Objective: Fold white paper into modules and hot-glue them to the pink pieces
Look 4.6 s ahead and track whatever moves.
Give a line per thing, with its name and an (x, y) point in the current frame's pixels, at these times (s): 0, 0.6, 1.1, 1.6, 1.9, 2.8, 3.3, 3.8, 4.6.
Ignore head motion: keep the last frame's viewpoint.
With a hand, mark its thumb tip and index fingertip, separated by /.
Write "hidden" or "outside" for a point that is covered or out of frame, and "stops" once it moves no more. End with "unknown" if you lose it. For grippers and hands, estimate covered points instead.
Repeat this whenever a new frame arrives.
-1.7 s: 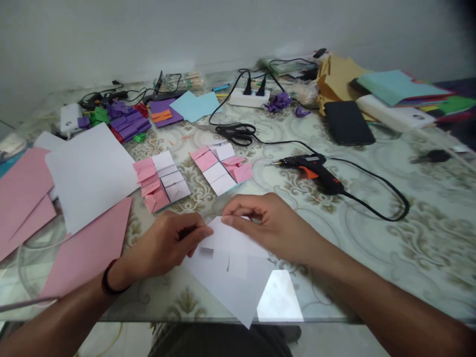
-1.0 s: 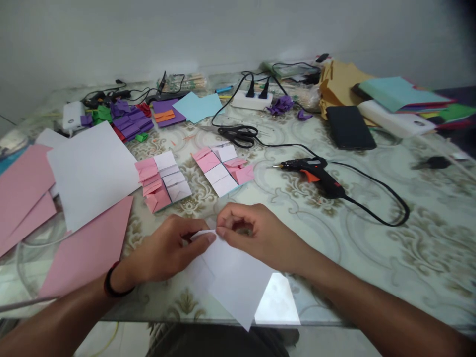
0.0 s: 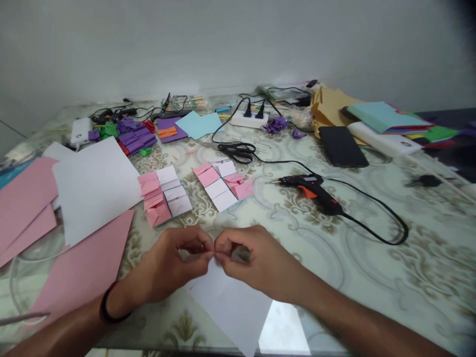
small folded white paper: (213, 266) (228, 263) (225, 259) (222, 262) (219, 266) (217, 246) (219, 250) (219, 253) (220, 258)
left hand: (210, 256)/(212, 259) (206, 241)/(202, 246) (214, 249)/(207, 254) (215, 246)/(210, 259) (214, 251)/(210, 267) (217, 252)/(211, 241) (212, 243)/(208, 250) (196, 242)/(201, 242) (204, 253)/(212, 259)
right hand: (221, 260)/(222, 265) (235, 248)/(240, 252) (221, 235)/(226, 239) (217, 239)/(222, 245) (218, 249)/(222, 252) (216, 240)/(223, 244) (218, 237)/(220, 241) (233, 243)/(219, 257) (212, 257)/(216, 258)

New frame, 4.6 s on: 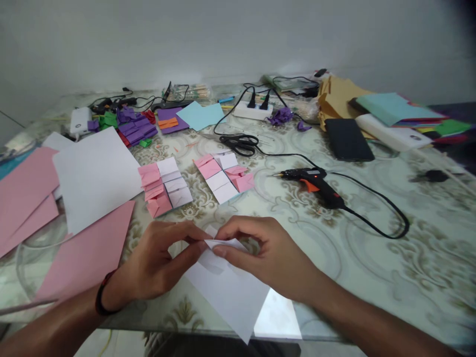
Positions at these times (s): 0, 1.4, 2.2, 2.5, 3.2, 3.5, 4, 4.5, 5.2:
small folded white paper: (219, 248) (217, 254) (217, 233) (216, 233) (216, 221) (218, 224) (215, 236) (202, 242) (209, 240)
left hand: (204, 243)/(211, 248) (207, 241)/(209, 253) (201, 214)/(196, 217) (201, 222)/(199, 223) (208, 235)/(212, 231) (211, 236)/(206, 240) (215, 234)/(211, 240) (215, 239)/(205, 257) (210, 233)/(209, 229)
right hand: (211, 246)/(216, 248) (218, 239)/(225, 250) (227, 251)/(201, 242) (215, 264)/(201, 246) (215, 234)/(219, 238) (215, 235)/(219, 219) (214, 242)/(212, 197) (217, 232)/(217, 240) (215, 238)/(217, 241)

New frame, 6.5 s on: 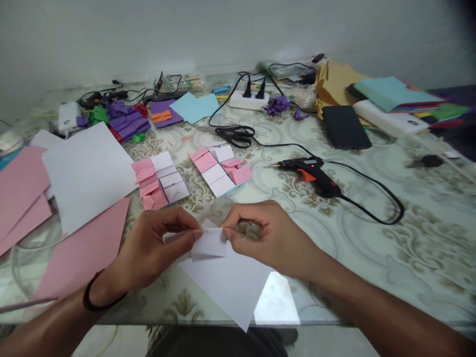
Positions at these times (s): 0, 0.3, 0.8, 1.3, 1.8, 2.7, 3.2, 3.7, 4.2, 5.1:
small folded white paper: (207, 242) (206, 242) (210, 252) (211, 251) (217, 250) (209, 240) (206, 239) (206, 223) (209, 238) (213, 248)
left hand: (201, 229)/(200, 235) (200, 230)/(199, 235) (205, 241)/(207, 246) (206, 239)/(207, 243) (212, 243)/(207, 244) (205, 236)/(209, 230) (198, 234)/(208, 218) (197, 219)/(206, 214) (204, 224)/(212, 223) (198, 231)/(200, 244)
right hand: (227, 235)/(228, 242) (220, 230)/(219, 233) (218, 244)/(219, 247) (220, 238)/(217, 245) (223, 237)/(224, 241) (216, 227)/(217, 210) (217, 239)/(217, 219) (215, 233)/(213, 214) (220, 223)/(220, 226) (218, 233)/(221, 234)

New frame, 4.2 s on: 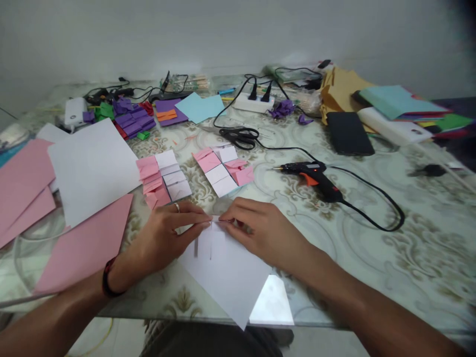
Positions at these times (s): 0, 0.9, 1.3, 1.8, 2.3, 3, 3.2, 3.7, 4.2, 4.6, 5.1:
small folded white paper: (210, 236) (214, 247) (214, 247) (214, 243) (212, 236) (210, 232) (211, 233) (214, 219) (211, 224) (209, 236) (211, 231)
left hand: (206, 222)/(215, 221) (200, 229)/(201, 242) (204, 230)/(207, 235) (206, 227)/(207, 228) (205, 223)/(192, 227) (200, 222)/(193, 222) (201, 221)/(202, 217) (200, 218)/(197, 214) (207, 217)/(200, 204) (206, 213)/(192, 223) (203, 215)/(200, 201)
right hand: (222, 222)/(222, 225) (219, 232)/(222, 233) (221, 230)/(221, 230) (216, 226)/(222, 226) (216, 223)/(226, 227) (219, 222)/(221, 217) (219, 222)/(219, 220) (219, 219)/(223, 222) (213, 217)/(225, 230) (211, 219)/(233, 239) (214, 212)/(232, 238)

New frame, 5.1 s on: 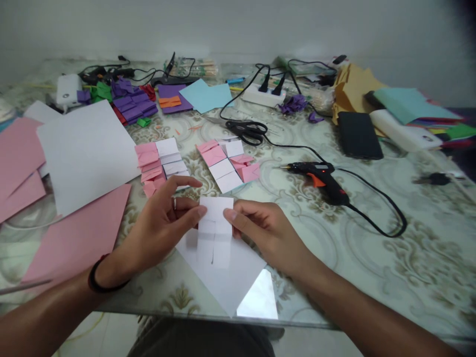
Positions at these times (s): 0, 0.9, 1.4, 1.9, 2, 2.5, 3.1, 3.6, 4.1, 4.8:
small folded white paper: (215, 229) (214, 235) (210, 217) (208, 213) (209, 213) (216, 217) (217, 221) (214, 216) (209, 212) (209, 212)
left hand: (207, 211)/(204, 196) (211, 213)/(207, 238) (211, 212)/(208, 224) (205, 207)/(204, 220) (205, 207)/(204, 220) (211, 209)/(214, 215) (207, 219)/(216, 214) (201, 219)/(211, 210) (200, 210)/(206, 210) (204, 207)/(200, 203)
right hand: (220, 209)/(237, 237) (218, 211)/(237, 231) (211, 235)/(221, 200) (220, 229)/(208, 206) (220, 227)/(207, 210) (226, 223)/(215, 211) (227, 223)/(216, 213) (225, 218)/(221, 205) (213, 226)/(208, 216) (217, 225)/(217, 228)

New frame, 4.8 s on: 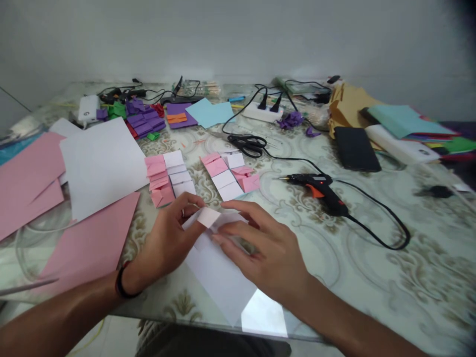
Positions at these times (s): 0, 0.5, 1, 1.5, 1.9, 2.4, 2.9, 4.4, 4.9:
small folded white paper: (212, 219) (221, 237) (237, 243) (245, 262) (241, 259) (225, 231) (220, 235) (219, 236) (222, 233)
left hand: (208, 215)/(204, 211) (210, 236)/(209, 223) (213, 230)/(224, 224) (230, 246)/(234, 249) (238, 259)/(243, 258) (219, 225)/(223, 231) (218, 222)/(209, 240) (215, 228)/(207, 246) (216, 227)/(211, 237)
right hand: (220, 232)/(219, 234) (229, 235)/(220, 224) (232, 226)/(227, 220) (226, 246)/(222, 233) (224, 240)/(226, 236) (240, 216)/(223, 216) (223, 225)/(230, 235) (222, 227)/(222, 234) (231, 217)/(232, 223)

